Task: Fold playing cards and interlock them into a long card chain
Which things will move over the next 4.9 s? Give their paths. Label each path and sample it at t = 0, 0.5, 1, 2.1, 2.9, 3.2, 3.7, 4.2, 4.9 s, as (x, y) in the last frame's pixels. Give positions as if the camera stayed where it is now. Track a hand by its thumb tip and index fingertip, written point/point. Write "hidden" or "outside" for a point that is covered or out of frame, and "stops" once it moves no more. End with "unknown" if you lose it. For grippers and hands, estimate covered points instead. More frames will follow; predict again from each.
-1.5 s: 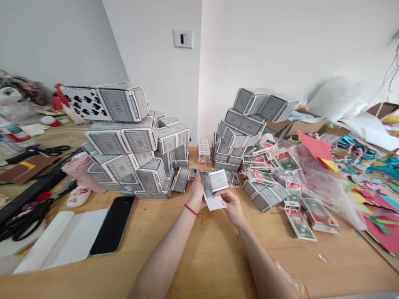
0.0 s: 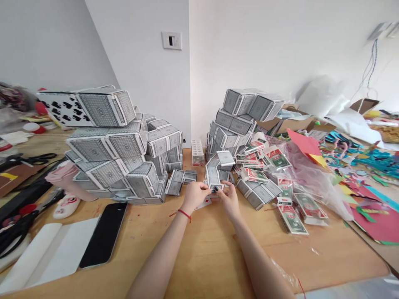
long chain of folded playing cards: (218, 170) (219, 179) (218, 182) (203, 173) (206, 169) (205, 170) (206, 173) (206, 177) (212, 175)
left hand: (213, 191)/(211, 193) (210, 194)/(208, 182) (209, 195)/(209, 197) (195, 176)/(198, 177) (199, 173)/(198, 175) (202, 174)/(199, 174) (203, 180)/(199, 176) (199, 182)/(197, 175) (205, 183)/(204, 168)
right hand: (219, 189)/(220, 183) (216, 194)/(214, 194) (220, 199)/(216, 198) (223, 182)/(221, 176) (218, 180)/(226, 174) (221, 185)/(221, 182) (221, 186)/(223, 183) (215, 194)/(208, 188) (216, 188)/(214, 184)

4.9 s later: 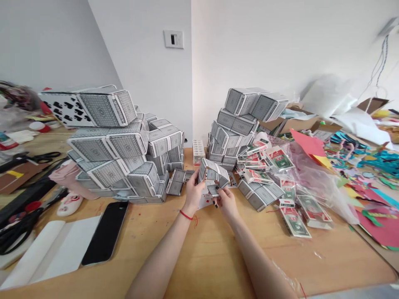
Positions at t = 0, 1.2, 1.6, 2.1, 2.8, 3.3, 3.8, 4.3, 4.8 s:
long chain of folded playing cards: (213, 175) (214, 176) (213, 176) (209, 176) (205, 175) (199, 172) (196, 174) (200, 174) (203, 174)
left hand: (206, 184)/(205, 169) (204, 187)/(207, 173) (204, 187)/(207, 173) (202, 180)/(203, 173) (198, 175)/(198, 172) (192, 174)/(195, 177) (191, 174)/(195, 179) (196, 175)/(199, 180) (203, 178)/(204, 179)
right hand: (217, 189)/(215, 185) (215, 190)/(215, 188) (216, 189)/(215, 187) (211, 193)/(210, 191) (209, 195)/(212, 188) (209, 197)/(211, 187) (205, 203)/(208, 190) stops

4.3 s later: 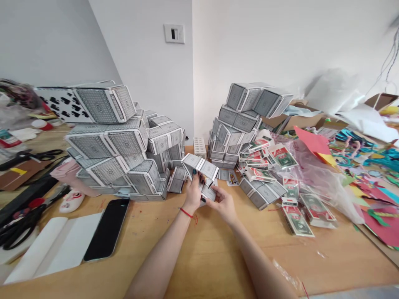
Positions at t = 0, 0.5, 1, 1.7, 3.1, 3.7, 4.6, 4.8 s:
long chain of folded playing cards: (201, 172) (204, 172) (212, 175) (210, 169) (198, 165) (193, 163) (198, 162) (199, 162)
right hand: (205, 200)/(209, 188) (206, 198)/(211, 186) (207, 198)/(210, 186) (227, 184)/(228, 181) (217, 189)/(219, 190) (216, 193)/(216, 193) (221, 190)/(219, 182) (222, 190)/(220, 180)

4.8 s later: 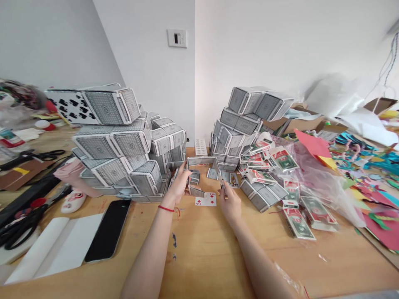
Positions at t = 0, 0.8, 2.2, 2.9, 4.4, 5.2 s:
long chain of folded playing cards: (201, 164) (204, 170) (189, 217) (187, 219) (194, 221) (192, 222)
left hand: (190, 174)/(189, 162) (193, 185)/(195, 173) (196, 181)/(201, 177) (200, 182)/(207, 181) (205, 180)/(206, 189) (206, 182)/(207, 191)
right hand: (223, 191)/(221, 182) (230, 189)/(228, 183) (231, 187)/(227, 183) (229, 189)/(222, 186) (225, 190)/(221, 189) (223, 195)/(221, 193)

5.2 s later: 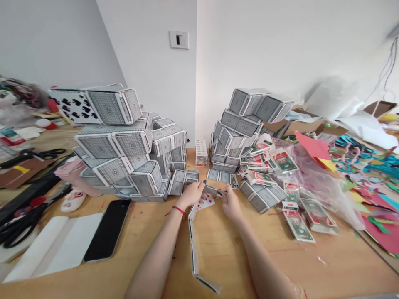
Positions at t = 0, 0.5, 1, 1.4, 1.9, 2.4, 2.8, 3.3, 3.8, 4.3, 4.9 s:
long chain of folded playing cards: (192, 223) (189, 222) (190, 222) (192, 223) (196, 226) (197, 226) (197, 227) (202, 229) (192, 233) (191, 234) (192, 238)
left hand: (207, 183)/(207, 192) (207, 182)/(206, 190) (209, 182)/(210, 190) (210, 183)/(212, 191) (212, 185)/(213, 192) (211, 182)/(213, 190) (209, 183)/(211, 190) (208, 182)/(213, 184) (210, 184)/(216, 188) (210, 186)/(215, 191) (215, 186)/(218, 191)
right hand: (223, 196)/(221, 194) (228, 190)/(222, 190) (227, 191)/(220, 191) (226, 191)/(220, 191) (226, 191)/(221, 189) (229, 189)/(225, 186) (227, 191)/(222, 186) (221, 191)/(219, 182) (227, 187)/(221, 188) (220, 189)/(215, 187) (218, 190)/(215, 190)

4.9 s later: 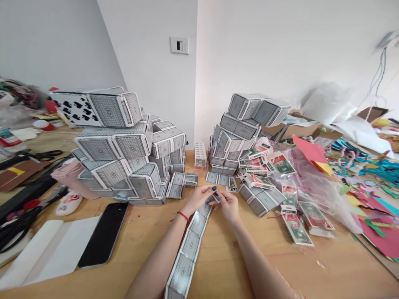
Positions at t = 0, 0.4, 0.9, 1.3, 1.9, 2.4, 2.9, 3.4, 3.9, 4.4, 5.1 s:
long chain of folded playing cards: (191, 243) (191, 243) (188, 240) (190, 235) (192, 236) (191, 235) (201, 238) (202, 239) (203, 239) (197, 239) (196, 236)
short folded playing card link: (218, 179) (218, 179) (218, 179) (218, 179) (217, 179) (216, 185) (213, 190) (212, 190) (215, 189) stops
left hand: (214, 189)/(217, 194) (212, 191)/(217, 191) (214, 188)/(218, 194) (207, 187)/(212, 185) (205, 187)/(207, 187) (204, 184)/(206, 186) (203, 181)/(205, 183) (205, 182)/(207, 186) (207, 183)/(209, 186) (206, 184)/(208, 182) (209, 184)/(211, 181)
right hand: (216, 193)/(213, 193) (214, 195)/(210, 195) (218, 192)/(213, 193) (228, 188)/(225, 184) (221, 184)/(232, 176) (221, 190)/(220, 189) (215, 198)/(217, 200) (212, 199)/(215, 202) (216, 196)/(214, 189) (217, 196)/(212, 189) (217, 196)/(216, 184)

